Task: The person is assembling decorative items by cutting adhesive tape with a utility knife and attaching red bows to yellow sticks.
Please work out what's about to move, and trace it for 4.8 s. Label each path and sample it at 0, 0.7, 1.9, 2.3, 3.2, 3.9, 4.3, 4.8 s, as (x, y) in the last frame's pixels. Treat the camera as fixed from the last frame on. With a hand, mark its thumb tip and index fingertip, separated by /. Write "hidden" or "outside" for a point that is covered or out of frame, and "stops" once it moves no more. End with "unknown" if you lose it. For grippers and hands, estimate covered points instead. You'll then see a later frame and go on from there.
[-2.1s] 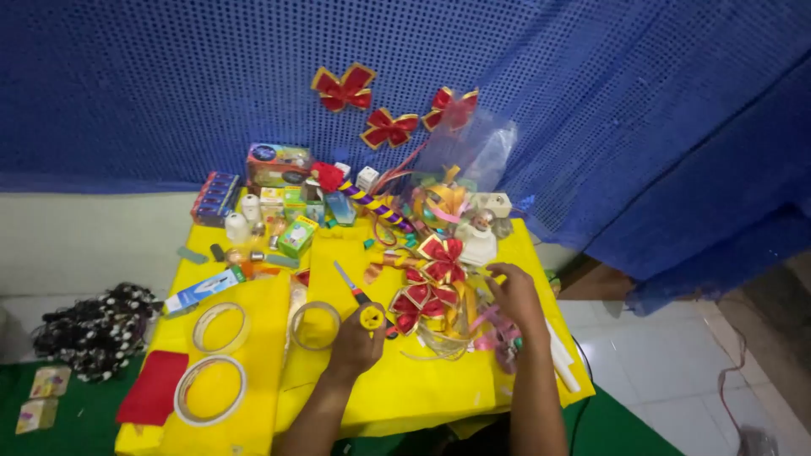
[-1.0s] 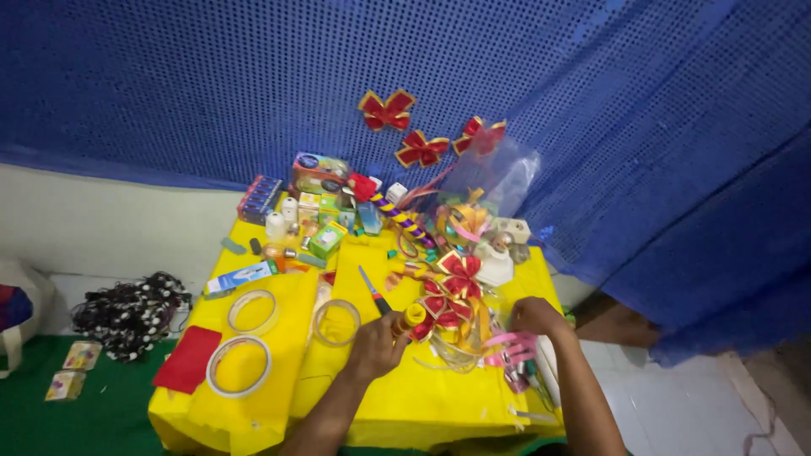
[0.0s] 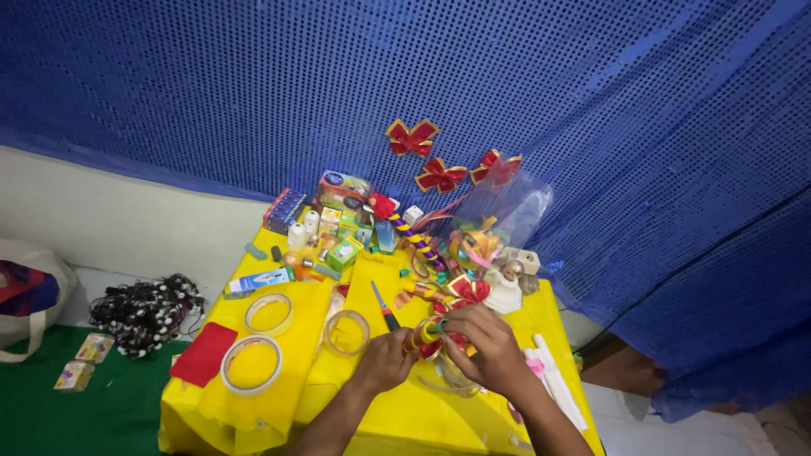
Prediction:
yellow stick with orange spiral ribbon: (419, 336) (418, 336) (418, 336) (419, 336) (403, 327) (403, 327) (403, 327) (429, 295)
small green bulb socket: (435, 329) (429, 330) (430, 329) (432, 331) (410, 309) (411, 310) (412, 310) (437, 264)
left hand: (419, 351)/(413, 330) (417, 351)/(412, 331) (417, 350)/(413, 330) (419, 352)/(413, 331) (408, 344)/(402, 327) (409, 344)/(403, 326) (408, 344)/(402, 322) (435, 319)/(431, 320)
right hand: (441, 338)/(444, 329) (421, 345)/(428, 333) (423, 344)/(433, 332) (433, 336)/(435, 330) (514, 334)/(516, 338) (499, 342)/(500, 337) (498, 340)/(506, 346) (531, 287)/(528, 290)

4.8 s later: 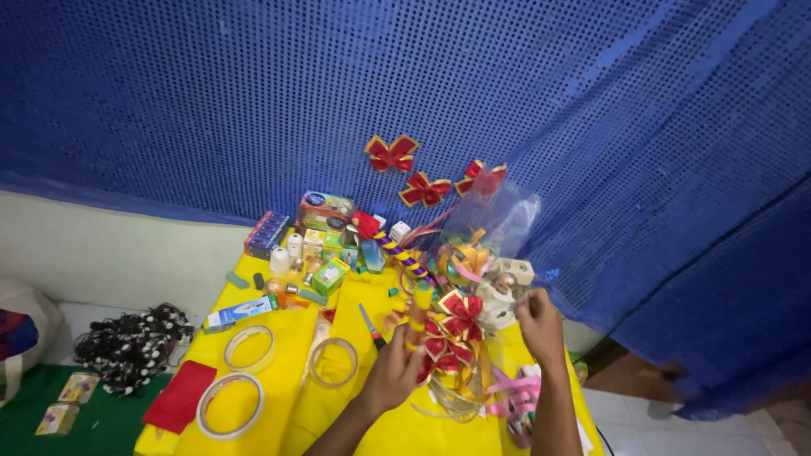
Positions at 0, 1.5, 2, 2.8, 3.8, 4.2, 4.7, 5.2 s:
yellow stick with orange spiral ribbon: (417, 319) (433, 325) (431, 329) (431, 326) (432, 326) (431, 327) (384, 292) (392, 299)
small green bulb socket: (423, 286) hidden hidden (459, 290) (459, 288) (465, 283) (440, 291) (418, 307)
clear candle-shaped light bulb: (514, 305) (489, 268) (477, 270) (475, 273) (476, 269) (485, 262) (462, 270) (434, 282)
left hand: (424, 344)/(420, 345) (430, 345)/(443, 323) (430, 346)/(437, 323) (429, 342)/(441, 327) (428, 344)/(435, 320) (428, 344)/(434, 319) (400, 303)/(397, 298) (416, 313)/(406, 309)
right hand: (523, 304)/(520, 307) (482, 270)/(508, 237) (467, 279)/(486, 240) (486, 265)/(486, 245) (472, 271)/(475, 245) (484, 263)/(496, 237) (457, 271)/(469, 243) (424, 288)/(432, 260)

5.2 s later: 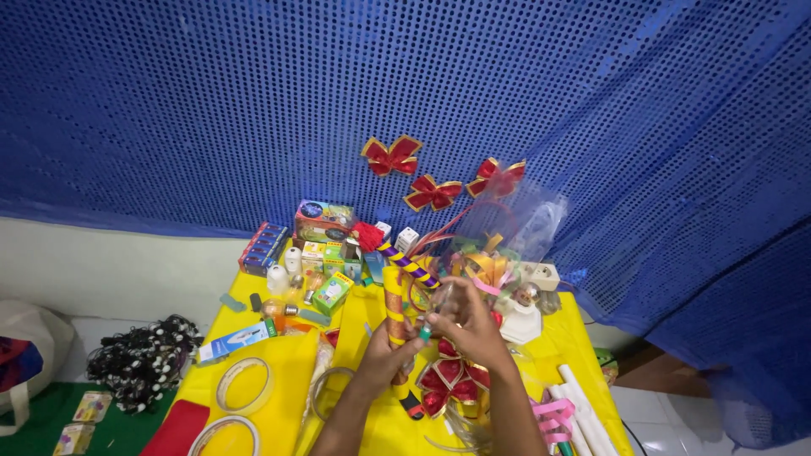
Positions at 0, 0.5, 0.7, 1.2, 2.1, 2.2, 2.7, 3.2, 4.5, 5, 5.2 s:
yellow stick with orange spiral ribbon: (395, 323) (395, 323) (395, 323) (395, 323) (395, 324) (394, 324) (393, 321) (432, 344) stops
small green bulb socket: (424, 334) (424, 333) (424, 335) (425, 335) (423, 334) (422, 335) (427, 331) (498, 307) hidden hidden hidden
clear candle-shaped light bulb: (441, 307) (440, 309) (440, 308) (443, 307) (437, 309) (436, 309) (448, 304) (538, 296) (484, 300) (480, 299) (478, 298)
left hand: (423, 339)/(412, 333) (424, 338)/(407, 335) (424, 339)/(407, 335) (424, 339)/(408, 335) (424, 338)/(406, 336) (423, 338)/(407, 334) (426, 343)/(411, 328) (444, 367)/(434, 328) (438, 356)/(432, 329) stops
right hand: (429, 315)/(439, 281) (450, 293)/(443, 275) (450, 296)/(439, 279) (440, 300)/(441, 275) (443, 303)/(436, 277) (440, 306)/(436, 274) (446, 303)/(451, 280) (545, 304)/(567, 286) (481, 307)/(490, 282) (475, 308)/(483, 282) (472, 309)/(479, 281)

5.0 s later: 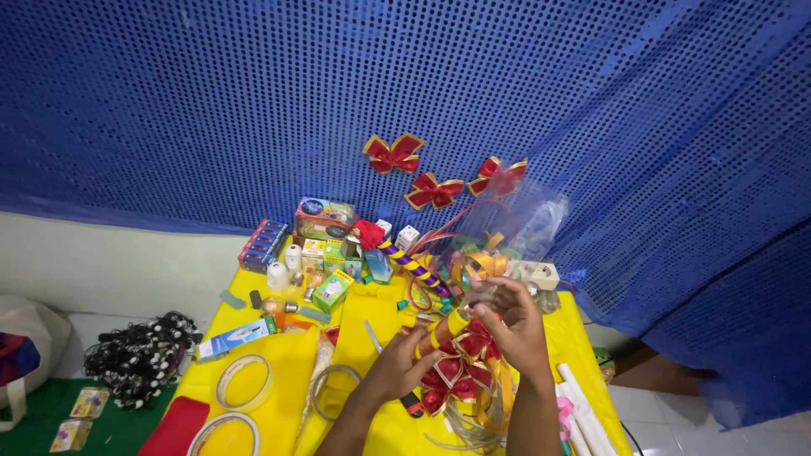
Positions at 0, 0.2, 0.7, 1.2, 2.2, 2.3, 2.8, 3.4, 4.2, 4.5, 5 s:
yellow stick with orange spiral ribbon: (431, 342) (431, 342) (431, 339) (398, 322) (418, 323) (422, 324) (409, 321) (410, 327) (391, 426) (387, 435) (396, 438)
clear candle-shaped light bulb: (483, 298) (480, 296) (476, 295) (391, 244) (415, 261) (425, 265) (389, 238) (389, 239) (390, 335) (382, 337) (387, 344)
left hand: (440, 352)/(432, 326) (440, 352)/(430, 325) (439, 350)/(432, 327) (410, 323)/(413, 329) (429, 332)/(429, 325) (434, 336)/(433, 332) (417, 323)/(423, 314) (419, 324)/(421, 319) (401, 432)/(406, 418) (397, 432)/(400, 431) (411, 442)/(402, 444)
right hand: (477, 307)/(485, 280) (474, 307)/(482, 279) (471, 305)/(478, 278) (470, 314)/(469, 283) (416, 363)/(418, 346) (419, 362)/(421, 344) (409, 373)/(415, 354) (408, 375)/(421, 360) (450, 450)/(446, 439) (444, 448)/(446, 440) outside/(411, 434)

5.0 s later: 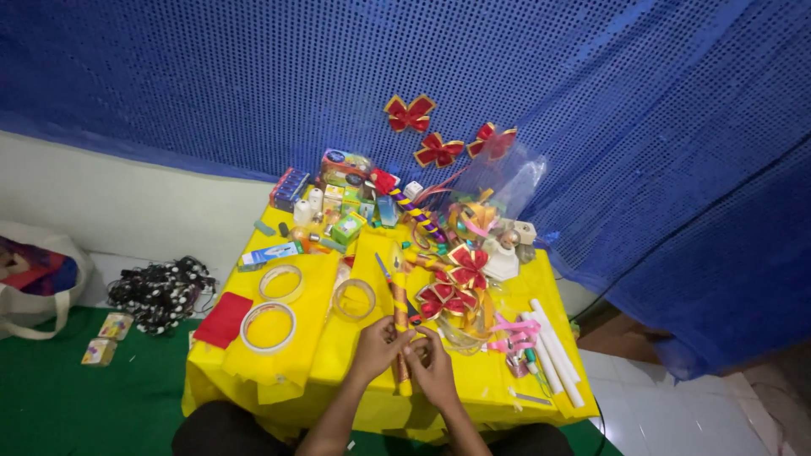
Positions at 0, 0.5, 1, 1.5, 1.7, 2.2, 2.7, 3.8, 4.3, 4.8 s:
yellow stick with orange spiral ribbon: (402, 329) (411, 318) (407, 317) (417, 308) stops
clear candle-shaped light bulb: (398, 260) (390, 259) (377, 268) stops
red bow with gold trim: (456, 300) (456, 300) (456, 300) (456, 300) (456, 300) (456, 300) (456, 300) (454, 288) (401, 333) (399, 333)
gold ribbon strip: (485, 308) (485, 308) (485, 308) (479, 302) (476, 299) (469, 292) (482, 295) hidden (485, 306) (485, 306)
left hand: (414, 331)/(406, 336) (395, 319)/(401, 310) (393, 321)/(395, 336) (393, 323)/(395, 336) (393, 321)/(396, 335) (393, 321)/(395, 335) (393, 322)/(395, 336) (393, 323)/(395, 335) (398, 327)/(397, 324) (398, 325)/(396, 325)
right hand: (406, 347)/(413, 329) (414, 340)/(415, 323) (405, 345)/(408, 326) (469, 293)/(469, 291) (462, 290)/(463, 292) (468, 284)/(464, 288) (492, 284)/(491, 285) (455, 275)/(454, 278) (408, 334)/(410, 328) (403, 330)/(404, 324)

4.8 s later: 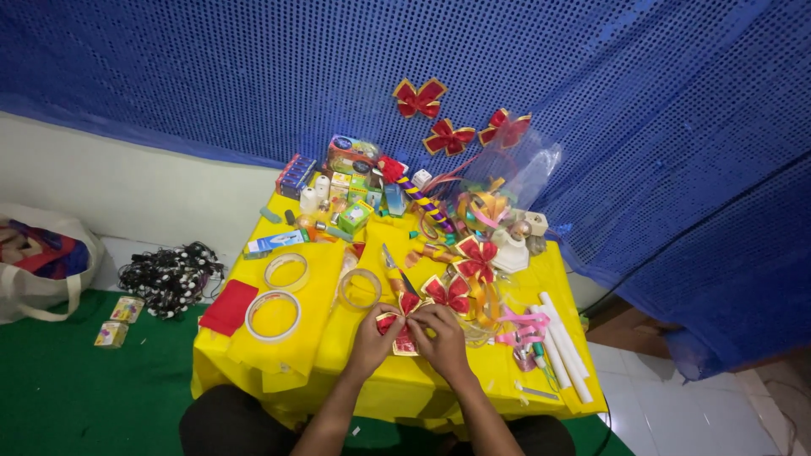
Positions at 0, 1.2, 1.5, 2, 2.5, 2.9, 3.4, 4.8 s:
red bow with gold trim: (404, 324) (478, 338) (481, 342) (496, 338) stops
yellow adhesive tape roll: (359, 289) (359, 289) (359, 285) (437, 356) (440, 354) (449, 351) (451, 351) (459, 349)
left hand: (404, 317)/(401, 316) (379, 315)/(373, 300) (357, 316)/(361, 304) (412, 373)/(412, 366) (428, 369)/(431, 362) (446, 372)/(447, 349) (435, 364)/(445, 343) (434, 358)/(429, 359)
right hand: (409, 322)/(409, 316) (480, 340)/(479, 335) (471, 344)/(467, 338) (431, 359)/(437, 316) (450, 372)/(445, 334) (455, 372)/(455, 352) (456, 374)/(458, 353) (445, 377)/(457, 366)

